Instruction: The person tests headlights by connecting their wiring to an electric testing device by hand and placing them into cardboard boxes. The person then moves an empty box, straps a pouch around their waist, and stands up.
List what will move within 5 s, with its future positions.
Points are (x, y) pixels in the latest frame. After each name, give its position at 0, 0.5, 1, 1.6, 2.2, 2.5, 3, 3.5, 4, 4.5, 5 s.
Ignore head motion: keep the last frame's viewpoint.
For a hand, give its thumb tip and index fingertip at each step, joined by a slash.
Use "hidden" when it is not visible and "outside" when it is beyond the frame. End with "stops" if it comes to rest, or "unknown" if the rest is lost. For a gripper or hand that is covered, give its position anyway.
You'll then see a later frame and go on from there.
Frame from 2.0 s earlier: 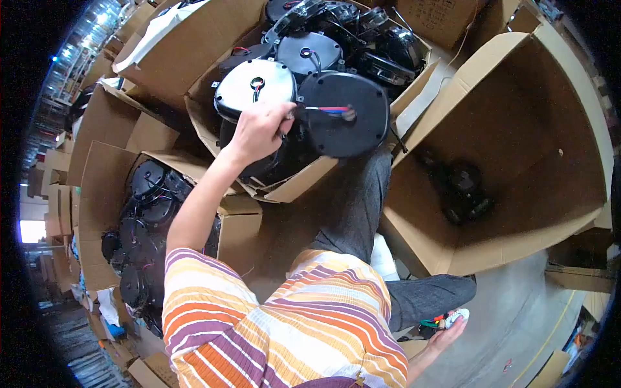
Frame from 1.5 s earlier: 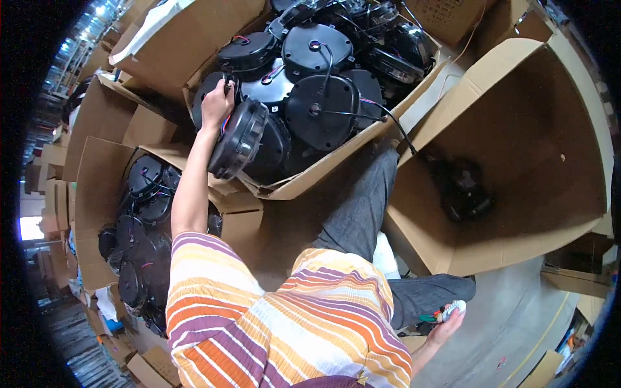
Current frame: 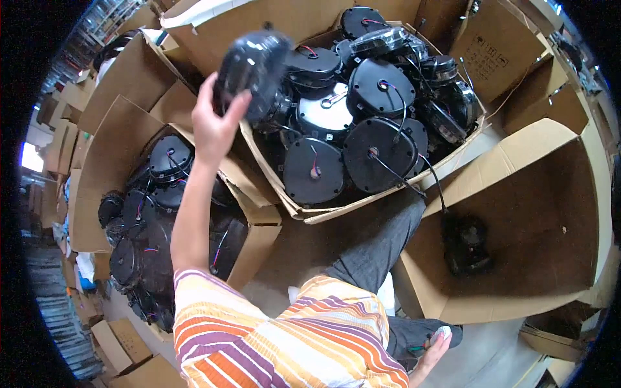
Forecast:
black round headlight: (252, 74) (264, 79) (240, 92) (253, 126) (274, 149) (286, 146) (286, 146) hidden hidden hidden hidden
white handheld tester with wires: (441, 335) (437, 334) (441, 331) (441, 319) (438, 315) (436, 313) (444, 348) (430, 354) (432, 345) (436, 349) (443, 365)
black round headlight: hidden hidden hidden hidden hidden hidden hidden hidden hidden (452, 260) (455, 303)
left hand: (253, 98)/(233, 78) (268, 96)/(247, 83) (234, 87)/(226, 95) (249, 108)/(230, 117) (269, 128)/(264, 120) (275, 123)/(275, 118) (451, 258)/(451, 256) (442, 234)/(442, 232) (443, 236)/(444, 228) (452, 281)/(449, 280) (440, 340)/(440, 343)
right hand: (442, 335)/(448, 329) (436, 333)/(436, 330) (441, 329)/(440, 328) (439, 317)/(440, 316) (437, 313)/(436, 312) (434, 314)/(437, 312) (440, 347)/(446, 344) (426, 354)/(431, 350) (429, 348)/(433, 343) (431, 346)/(436, 344) (438, 361)/(444, 359)

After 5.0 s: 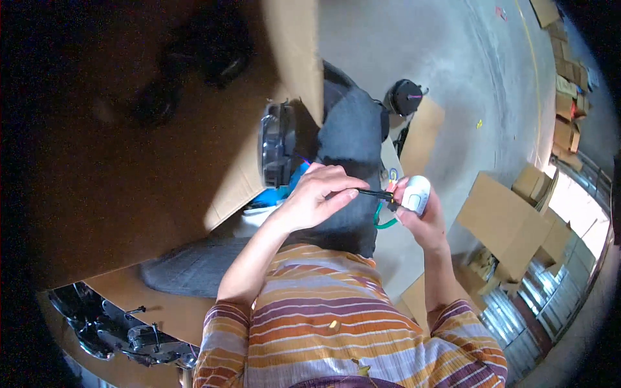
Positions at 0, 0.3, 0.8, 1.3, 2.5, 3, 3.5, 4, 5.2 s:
white handheld tester with wires: (415, 195) (429, 200) (429, 200) (420, 200) (434, 196) (421, 193) (414, 191) (349, 200) (409, 145)
black round headlight: (277, 144) (289, 146) (289, 147) (290, 149) (304, 153) (296, 155) (251, 179) (227, 182) (226, 178)
left hand: (352, 195)/(361, 188) (364, 201)/(373, 196) (363, 200)/(374, 192) (362, 200)/(374, 193) (394, 199)/(398, 196) (384, 201)/(388, 195) (304, 184)/(311, 176) (270, 194)/(272, 187) (265, 195)/(262, 187)
right hand: (398, 212)/(402, 184) (412, 217)/(416, 189) (411, 216)/(415, 189) (407, 213)/(412, 192) (433, 199)/(434, 184) (429, 187)/(421, 182) (404, 201)/(411, 186) (352, 212)/(358, 191) (394, 167)/(410, 125)

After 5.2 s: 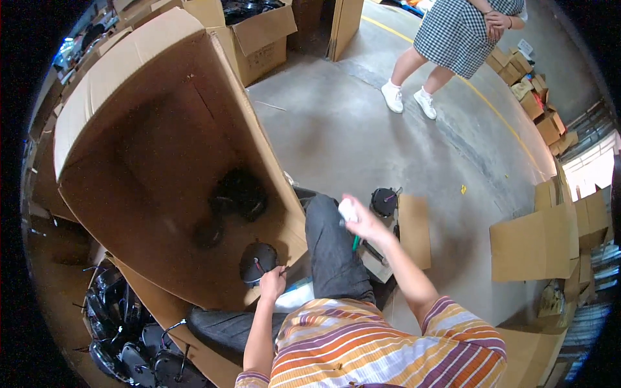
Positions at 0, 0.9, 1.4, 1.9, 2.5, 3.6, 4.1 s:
white handheld tester with wires: (348, 210) (345, 254) (344, 257) (343, 260) (345, 255) (354, 246) (354, 247)
black round headlight: (258, 263) (223, 256) hidden hidden (236, 238) (283, 264) (288, 264)
black round headlight: hidden hidden hidden hidden (256, 211) (290, 235) (290, 234)
left hand: (283, 273)/(282, 270) (233, 238)/(238, 241) (245, 198)/(245, 194) (240, 192)/(239, 196) (276, 230)/(276, 224) (334, 267)/(338, 255) (332, 268)/(339, 254)
right hand: (346, 226)/(344, 200) (346, 262)/(343, 249) (345, 266)/(341, 254) (344, 267)/(341, 256) (343, 262)/(342, 252) (351, 258)/(345, 245) (351, 258)/(346, 245)

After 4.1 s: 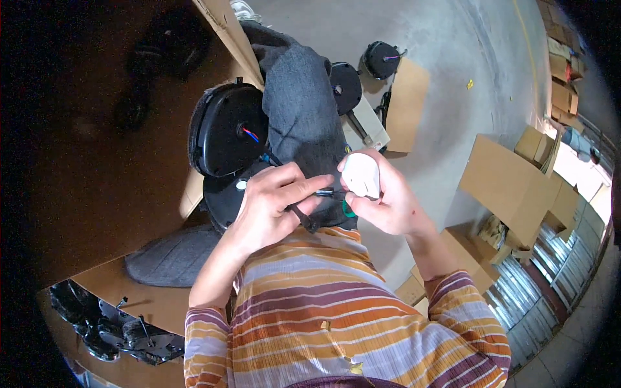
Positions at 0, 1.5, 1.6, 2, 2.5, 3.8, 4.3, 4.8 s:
white handheld tester with wires: (361, 176) (397, 149) (398, 147) (377, 122) (375, 113) (376, 116) (373, 117) (367, 112)
black round headlight: (228, 199) (194, 212) (177, 217) (128, 149) (160, 109) (152, 99) (156, 102) (148, 105)
black round headlight: (229, 129) (197, 146) (179, 146) (134, 104) hidden hidden hidden hidden
left hand: (311, 202)/(328, 182) (266, 187)/(263, 171) (233, 183)/(227, 168) (109, 161)/(126, 158) (204, 75)/(203, 77) (198, 57)/(197, 57) (200, 51)/(199, 47) (159, 66)/(158, 66)
right hand: (352, 197)/(346, 167) (405, 143)/(390, 138) (407, 140)/(391, 135) (385, 110)/(371, 114) (378, 99)/(370, 105) (379, 110)/(378, 109) (373, 107)/(368, 107) (368, 104)/(363, 106)

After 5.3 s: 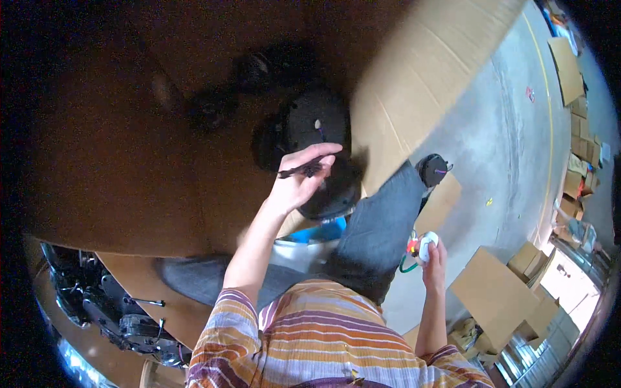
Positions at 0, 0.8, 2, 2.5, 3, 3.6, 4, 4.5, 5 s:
white handheld tester with wires: (428, 246) (443, 277) (433, 285) (430, 289) (426, 287) (439, 273) (440, 269) (436, 254) (429, 262)
black round headlight: (332, 191) (316, 227) (334, 244) (337, 245) (329, 246) (305, 249) (304, 254) outside (124, 387)
black round headlight: (317, 121) (350, 193) (363, 216) (367, 218) (362, 219) (379, 224) (384, 225) (203, 373) (144, 376)
left hand: (329, 163)/(337, 151) (386, 273)/(411, 259) (392, 298)/(401, 292) (390, 300)/(399, 295) (393, 300)/(399, 293) (395, 293)/(403, 283) (393, 299)/(397, 291) outside outside
right hand: (428, 244)/(422, 239) (426, 289)/(436, 267) (426, 299)/(426, 278) (424, 303)/(423, 281) (421, 299)/(422, 278) (436, 277)/(436, 266) (446, 267)/(440, 255) (438, 258)/(436, 243) (420, 266)/(424, 253)

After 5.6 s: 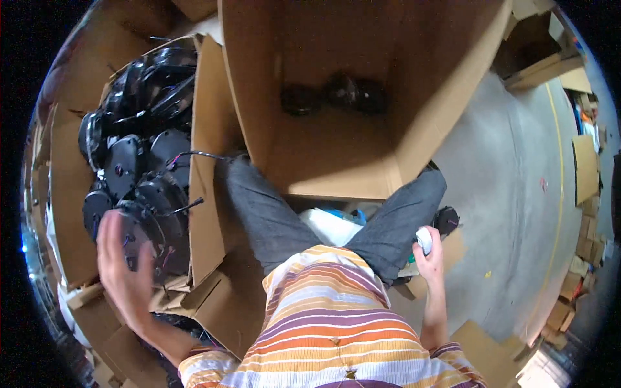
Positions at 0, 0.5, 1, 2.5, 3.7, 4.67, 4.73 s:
white handheld tester with wires: (424, 241) (438, 244) (422, 229) (431, 230) (442, 236) (449, 237) (451, 236)
black round headlight: (300, 99) (300, 99) (329, 81) (385, 158) (412, 172) (393, 155) (389, 139)
left hand: (138, 249)/(116, 212) (323, 125)/(319, 127) (338, 96)/(337, 93) (397, 195)/(398, 198) (413, 222)/(419, 222) (400, 196)/(405, 191) (384, 170)/(388, 166)
right hand: (418, 245)/(424, 232) (428, 249)/(434, 239) (417, 237)/(420, 224) (422, 236)/(426, 225) (434, 243)/(440, 232) (448, 236)/(448, 232) (446, 238)/(449, 231)

